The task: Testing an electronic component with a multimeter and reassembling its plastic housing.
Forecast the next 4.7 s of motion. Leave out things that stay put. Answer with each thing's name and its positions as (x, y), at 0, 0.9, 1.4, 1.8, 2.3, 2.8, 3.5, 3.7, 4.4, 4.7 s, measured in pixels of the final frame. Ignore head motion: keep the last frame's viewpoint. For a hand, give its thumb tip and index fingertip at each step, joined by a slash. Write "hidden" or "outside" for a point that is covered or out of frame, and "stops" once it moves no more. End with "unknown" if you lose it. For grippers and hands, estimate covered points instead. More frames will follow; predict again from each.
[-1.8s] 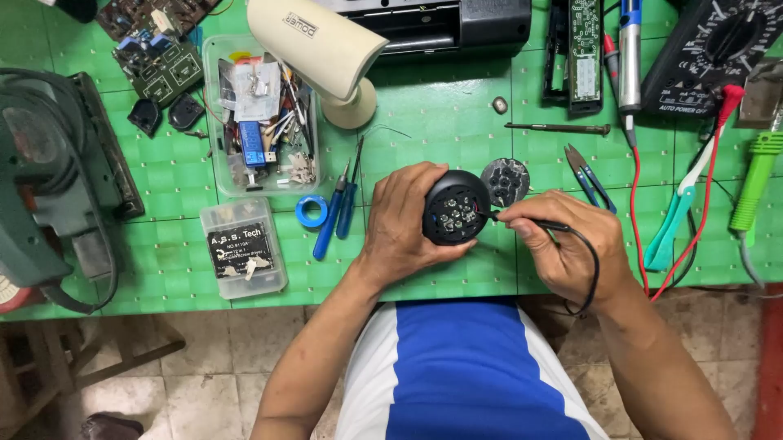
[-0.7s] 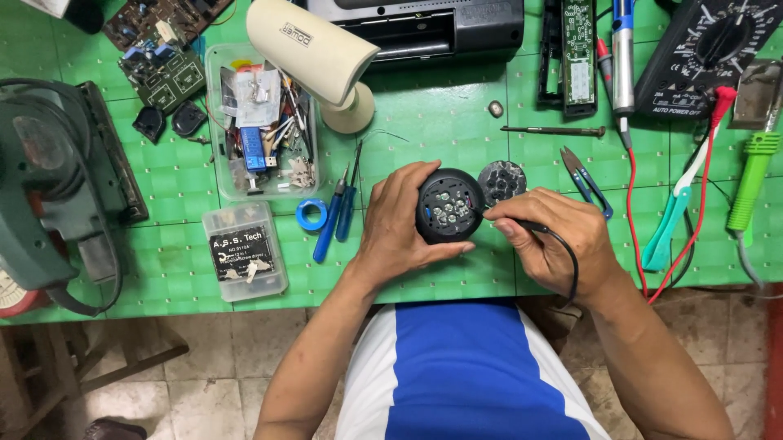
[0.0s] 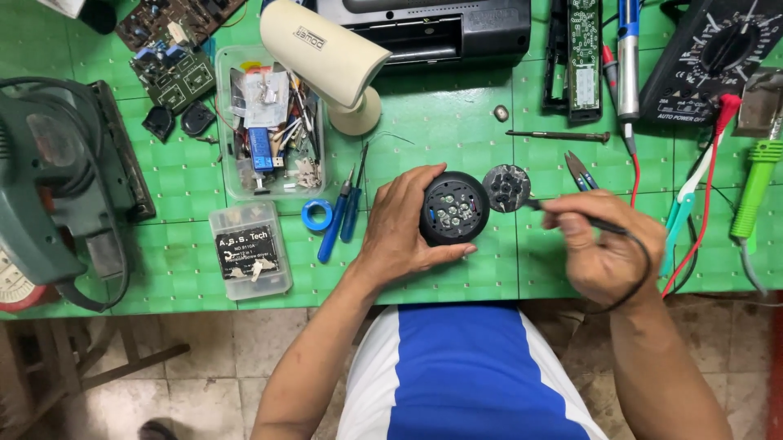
black multimeter test probe: (579, 216) (638, 183) (637, 192) stops
left hand: (472, 251)/(442, 168) (465, 261)/(437, 159) (454, 246)/(434, 176) (462, 260)/(440, 177) (466, 253)/(442, 169) (464, 255)/(443, 167) (463, 252)/(447, 166) (464, 250)/(444, 162) stops
right hand: (565, 207)/(549, 205) (666, 208)/(631, 162) (670, 214)/(662, 150) (471, 276)/(475, 168) (457, 255)/(461, 167) (459, 252)/(465, 163) (460, 256)/(471, 163) (459, 262)/(469, 158) (473, 203)/(468, 152) (475, 195)/(469, 157)

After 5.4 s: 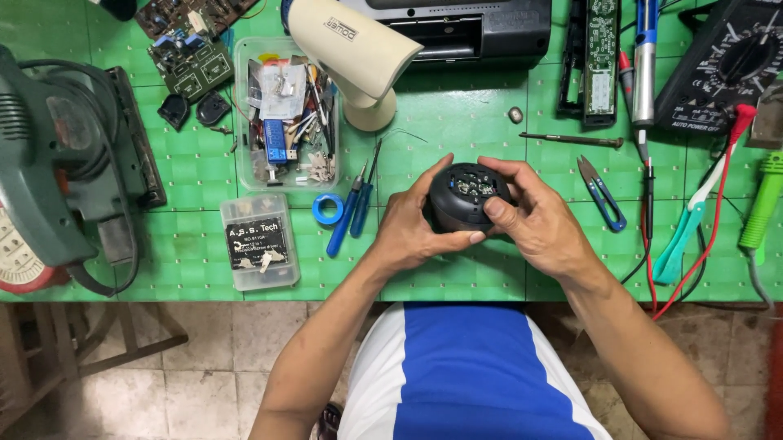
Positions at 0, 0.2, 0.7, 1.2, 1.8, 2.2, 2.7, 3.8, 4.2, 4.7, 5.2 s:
round black plastic speaker housing: (467, 198) (466, 200) (476, 207) (476, 210) (467, 199) (466, 199) (467, 197) (465, 224) stops
left hand: (474, 241)/(449, 155) (475, 245)/(442, 149) (480, 279)/(460, 158) (454, 211)/(454, 180) (439, 179)/(451, 197) (442, 176)/(452, 200) (445, 181)/(457, 191) (474, 262)/(461, 180) stops
right hand: (485, 199)/(482, 160) (481, 208)/(483, 159) (483, 238)/(505, 151) (485, 241)/(506, 154) (497, 180)/(472, 190) (491, 184)/(468, 200) (490, 190)/(469, 186) (457, 265)/(468, 182) stops

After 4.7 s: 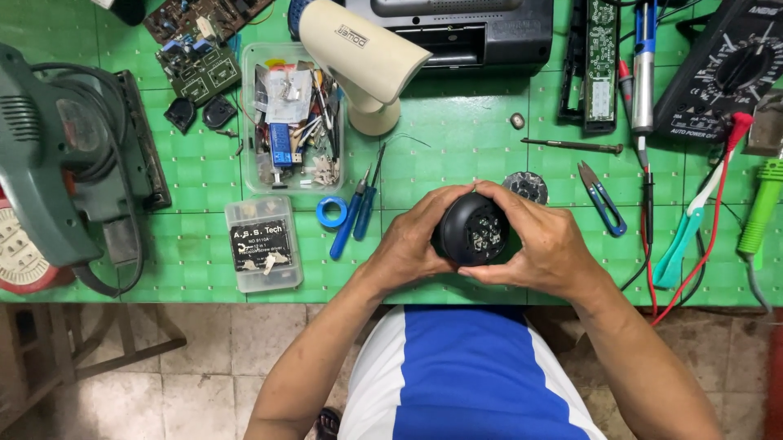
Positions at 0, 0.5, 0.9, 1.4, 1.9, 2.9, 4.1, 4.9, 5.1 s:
round black plastic speaker housing: (472, 229) (470, 226) (462, 214) (464, 211) (462, 209) (462, 208) (477, 209) (475, 216) (474, 215)
left hand: (478, 267)/(473, 188) (478, 268)/(469, 184) (473, 260)/(460, 176) (480, 247)/(464, 182) (479, 244)/(463, 190) (481, 235)/(474, 140) (493, 248)/(479, 166) (489, 256)/(481, 172) (487, 254)/(479, 179)
right hand: (462, 266)/(476, 186) (460, 268)/(474, 184) (478, 231)/(473, 174) (484, 210)/(472, 176) (479, 211)/(471, 177) (490, 233)/(470, 168) (494, 263)/(492, 163) (487, 267)/(493, 170) (487, 266)/(492, 172)

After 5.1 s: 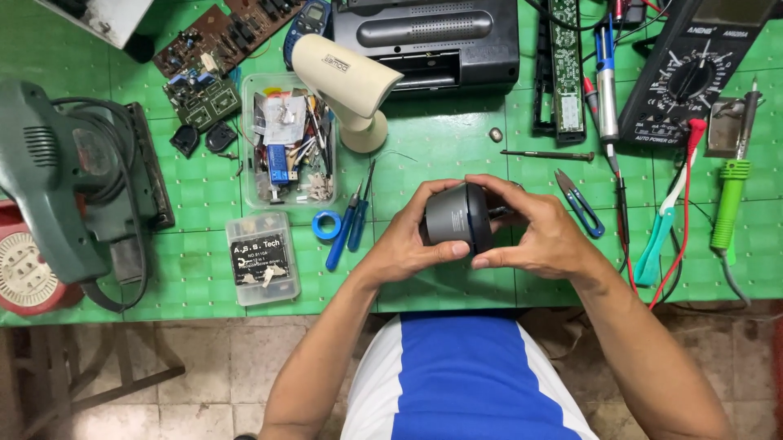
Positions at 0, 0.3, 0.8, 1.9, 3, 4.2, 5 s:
left hand: (470, 253)/(459, 185) (466, 253)/(458, 187) (467, 261)/(459, 189) (466, 265)/(462, 194) (465, 263)/(460, 194) (486, 247)/(430, 181) (492, 230)/(430, 164)
right hand: (472, 266)/(471, 179) (474, 262)/(469, 181) (477, 268)/(468, 190) (476, 266)/(470, 192) (473, 265)/(464, 189) (468, 244)/(474, 182) (457, 230)/(488, 173)

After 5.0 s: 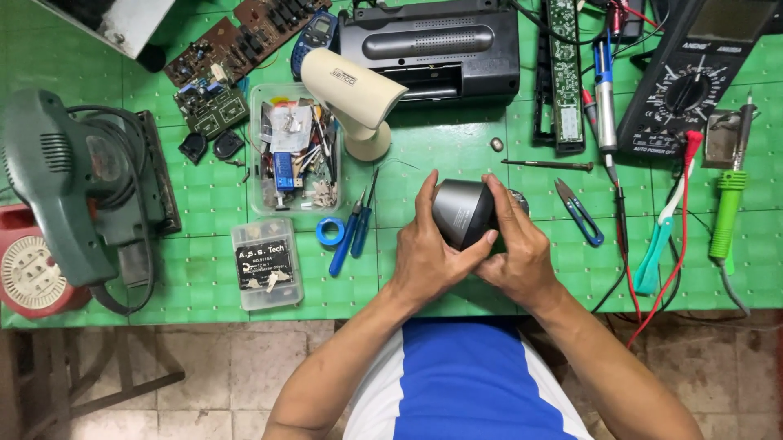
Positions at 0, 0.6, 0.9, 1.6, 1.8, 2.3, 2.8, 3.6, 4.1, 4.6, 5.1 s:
round black plastic speaker housing: (462, 213) (466, 203) (466, 208) (469, 211) (468, 214) (464, 218) (464, 209) (465, 209) (477, 201) stops
left hand: (493, 238)/(432, 172) (447, 169)/(463, 184) (447, 171)/(475, 189) (431, 178)/(462, 174) (432, 181)/(460, 174) (432, 179)/(461, 177) (427, 171)/(460, 198) (434, 177)/(455, 201) (446, 186)/(451, 171) (485, 225)/(459, 177) (500, 229)/(465, 173)
right hand: (458, 237)/(490, 181) (453, 243)/(471, 159) (449, 249)/(460, 168) (455, 253)/(476, 162) (456, 253)/(479, 163) (448, 255)/(466, 175) (478, 227)/(475, 170) (474, 234)/(475, 172) (493, 187)/(484, 164) (495, 183)/(478, 167) (504, 186)/(481, 171)

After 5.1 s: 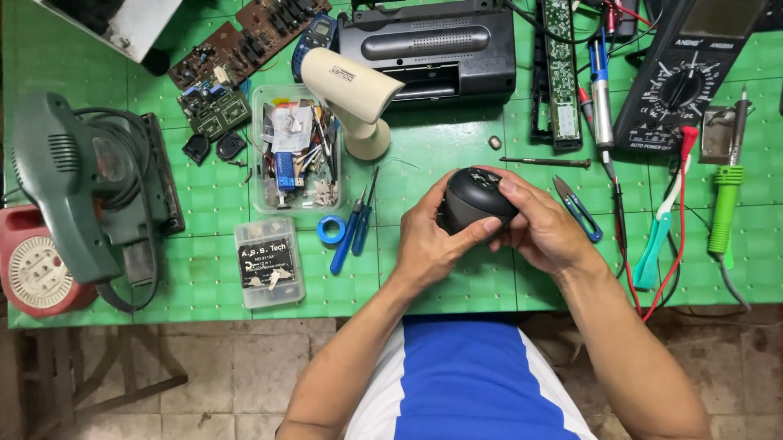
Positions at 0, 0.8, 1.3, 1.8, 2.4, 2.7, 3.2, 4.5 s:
round black plastic speaker housing: (478, 202) (483, 190) (486, 193) (498, 203) (498, 208) (494, 196) (488, 198) (474, 201)
left hand: (498, 224)/(463, 170) (509, 220)/(453, 151) (510, 213)/(454, 153) (508, 234)/(463, 168) (491, 234)/(482, 151) (492, 219)/(472, 147) (492, 225)/(461, 151) (488, 224)/(458, 159)
right hand: (502, 183)/(479, 169) (455, 231)/(494, 156) (467, 220)/(487, 165) (481, 243)/(504, 175) (494, 257)/(511, 188) (478, 239)/(507, 164) (474, 239)/(497, 167) (462, 239)/(475, 167)

